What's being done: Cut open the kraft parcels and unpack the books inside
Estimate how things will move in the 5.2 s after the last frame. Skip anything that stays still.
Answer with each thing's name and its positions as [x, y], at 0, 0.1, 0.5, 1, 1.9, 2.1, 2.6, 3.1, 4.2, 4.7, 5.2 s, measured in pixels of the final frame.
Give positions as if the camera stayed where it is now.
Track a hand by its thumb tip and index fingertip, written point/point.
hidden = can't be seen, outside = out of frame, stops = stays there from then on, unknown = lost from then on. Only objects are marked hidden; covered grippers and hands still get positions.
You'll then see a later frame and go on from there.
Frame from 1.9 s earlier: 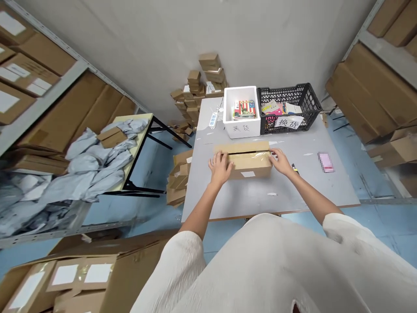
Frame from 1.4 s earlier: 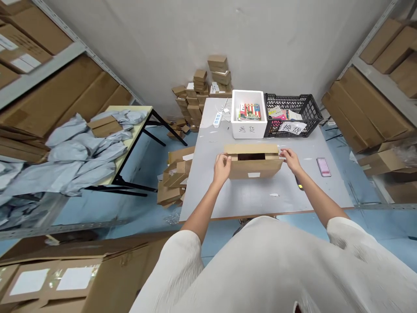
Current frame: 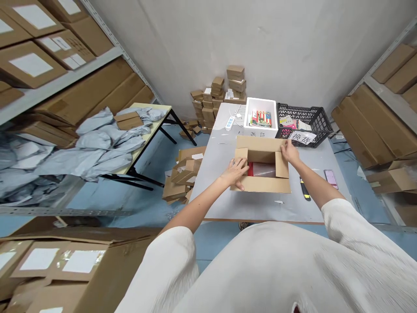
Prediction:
long kraft cardboard box: [262, 167] [262, 166] [259, 163] [259, 167] [261, 167] [261, 167] [262, 168] [269, 176] [269, 179] [274, 179] [260, 176]
red book: [261, 170] [261, 170] [261, 170] [261, 170] [261, 170] [261, 170] [260, 177] [267, 184] [267, 186] [275, 186] [269, 183]
translucent white wrapping sheet: [265, 170] [265, 170] [265, 170] [265, 170] [265, 170] [265, 170] [265, 177] [271, 184] [271, 187] [274, 185] [270, 183]
left hand: [248, 190]/[251, 170] [246, 188]/[248, 166] [246, 177]/[236, 157] [244, 179]/[244, 154] [243, 177]/[245, 155] [243, 179]/[246, 155] [241, 185]/[245, 156] [248, 185]/[249, 162] [247, 184]/[248, 164] [246, 188]/[249, 163] [245, 168]/[256, 151]
right hand: [280, 146]/[283, 143] [275, 148]/[283, 142] [274, 150]/[284, 142] [281, 156]/[286, 147] [273, 157]/[268, 151] [260, 169]/[253, 166] [257, 178]/[252, 178] [260, 181]/[253, 179] [261, 182]/[260, 180] [272, 182]/[266, 180] unknown

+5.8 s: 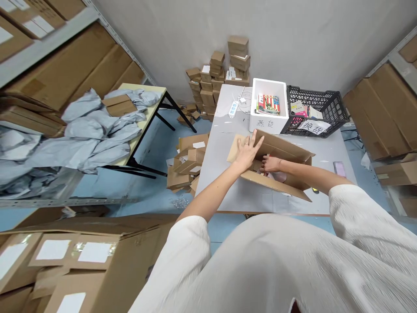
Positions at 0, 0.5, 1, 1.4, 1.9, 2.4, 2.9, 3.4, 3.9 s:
long kraft cardboard box: [274, 165] [270, 164] [260, 160] [252, 159] [235, 151] [235, 149] [235, 152] [236, 153] [238, 151]
red book: [274, 174] [273, 171] [268, 160] [293, 117] [312, 144] [291, 172] [284, 177] [290, 174] [291, 176]
translucent white wrapping sheet: [277, 176] [268, 171] [263, 162] [295, 143] [290, 140] [287, 166] [283, 172] [285, 176] [280, 180]
left hand: [254, 161]/[263, 138] [248, 167]/[254, 143] [242, 164]/[244, 141] [234, 162]/[235, 137] [217, 157]/[218, 138] [236, 155]/[237, 147] [239, 153]/[238, 146] [214, 155]/[205, 139] [220, 177]/[216, 164]
right hand: [265, 168]/[263, 170] [270, 165]/[269, 167] [275, 153]/[274, 155] [311, 129]/[319, 125] [323, 145]/[327, 144] [301, 169]/[304, 170] [295, 177]/[302, 175] [284, 169]/[284, 159] [267, 167]/[271, 147]

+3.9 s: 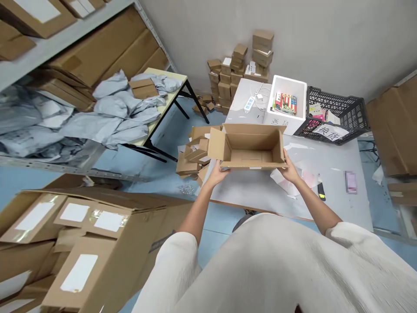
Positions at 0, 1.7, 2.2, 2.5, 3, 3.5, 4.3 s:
long kraft cardboard box: [250, 147] [239, 127] [239, 127] [239, 127] [239, 127] [239, 127] [245, 128]
translucent white wrapping sheet: [288, 181] [283, 175] [283, 172] [283, 169] [269, 169] [258, 117] [239, 127]
left hand: [230, 169]/[227, 156] [276, 169]/[275, 163] [292, 176]/[291, 176] [288, 165]/[286, 162] [269, 161]/[269, 158] [244, 130]/[239, 117] [249, 138]/[252, 128]
right hand: [277, 166]/[283, 147] [300, 177]/[301, 172] [287, 181]/[287, 177] unknown

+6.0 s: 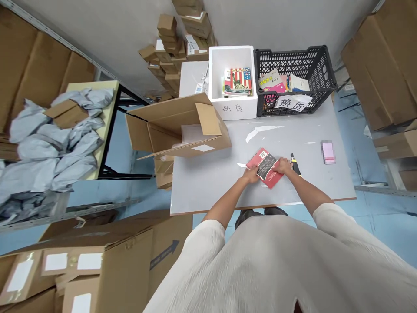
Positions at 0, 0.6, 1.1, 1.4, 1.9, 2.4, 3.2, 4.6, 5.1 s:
red book: [266, 167] [263, 160] [264, 157] [265, 157] [266, 157] [265, 159] [263, 161] [256, 162] [257, 162]
left hand: [261, 177]/[262, 166] [251, 156]/[245, 142] [258, 171]/[262, 168] [259, 172]/[262, 166] [256, 169]/[255, 159] [258, 179]/[259, 168] [258, 182]/[258, 169] [251, 170]/[248, 161] [255, 178]/[251, 165]
right hand: [272, 169]/[279, 162] [269, 156]/[266, 155] [273, 162]/[268, 159] [279, 165]/[276, 160] [269, 167]/[271, 160] [274, 162]/[275, 158] [270, 163]/[275, 160] [267, 171]/[266, 166] [266, 169]/[268, 167]

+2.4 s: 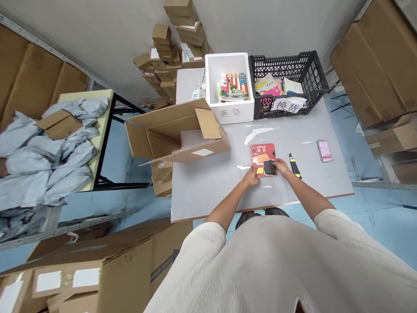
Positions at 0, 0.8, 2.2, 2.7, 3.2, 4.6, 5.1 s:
red book: [264, 160] [262, 162] [256, 163] [256, 163] [258, 161] [256, 169] [260, 149]
left hand: [259, 180]/[258, 169] [259, 183]/[257, 170] [251, 171]/[248, 163] [255, 179]/[251, 167] [255, 166]/[254, 163] [251, 177]/[245, 172] [249, 159]/[245, 153]
right hand: [273, 163]/[274, 159] [269, 163]/[274, 161] [267, 172]/[266, 167] [266, 169]/[267, 168] [262, 165]/[265, 165] [263, 175]/[266, 175] [269, 163]/[272, 159]

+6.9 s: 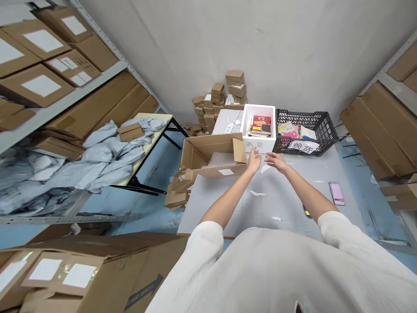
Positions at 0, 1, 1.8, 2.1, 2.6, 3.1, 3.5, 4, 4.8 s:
long kraft cardboard box: [214, 156] [226, 154] [196, 155] [196, 155] [176, 149] stops
left hand: [261, 155]/[256, 146] [200, 178]/[190, 172] [168, 191]/[148, 184] [170, 196]/[150, 184] [190, 198]/[182, 183] [196, 217]/[190, 201] [173, 248]/[166, 232] outside outside
right hand: [265, 158]/[266, 154] [243, 169]/[245, 158] [204, 168]/[207, 154] [203, 166]/[208, 154] [216, 179]/[217, 176] [219, 197]/[220, 192] [196, 223]/[195, 217] [107, 292]/[113, 282] outside

